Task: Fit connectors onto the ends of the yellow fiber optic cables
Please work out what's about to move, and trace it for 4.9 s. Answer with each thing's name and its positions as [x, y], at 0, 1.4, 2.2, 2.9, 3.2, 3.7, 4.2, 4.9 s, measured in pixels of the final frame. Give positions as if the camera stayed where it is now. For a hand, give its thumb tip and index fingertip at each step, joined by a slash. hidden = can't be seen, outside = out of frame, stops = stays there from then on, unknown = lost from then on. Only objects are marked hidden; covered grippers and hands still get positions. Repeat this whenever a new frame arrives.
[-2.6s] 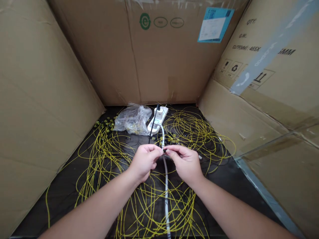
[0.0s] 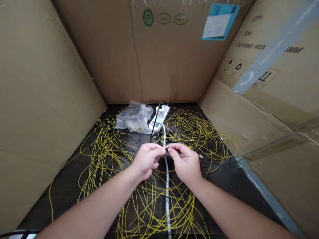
yellow fiber optic cable: [164, 151] [169, 153] [168, 153] [168, 152] [168, 152] [169, 155] [171, 153] [173, 157]
left hand: [166, 151]/[163, 153] [171, 153]/[164, 157] [169, 151]/[161, 156] [169, 151]/[161, 156] [170, 151]/[163, 157] [168, 159]/[171, 162] [172, 154]/[173, 159] [168, 163]/[174, 162]
right hand: [170, 149]/[166, 147] [171, 151]/[173, 157] [175, 144]/[182, 152] [172, 148]/[172, 154] [171, 151]/[175, 159] [171, 153]/[180, 157] [174, 150]/[176, 159] [173, 153]/[183, 158]

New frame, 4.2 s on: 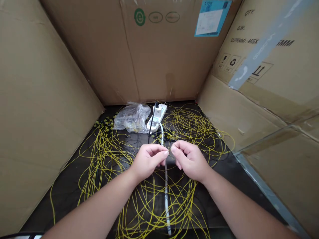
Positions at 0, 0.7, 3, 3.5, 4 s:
yellow fiber optic cable: [169, 151] [170, 155] [164, 150] [163, 151] [163, 147]
left hand: [169, 153]/[170, 157] [166, 162]/[171, 160] [164, 149]/[164, 150] stops
right hand: [172, 149]/[173, 157] [170, 152]/[180, 156] unknown

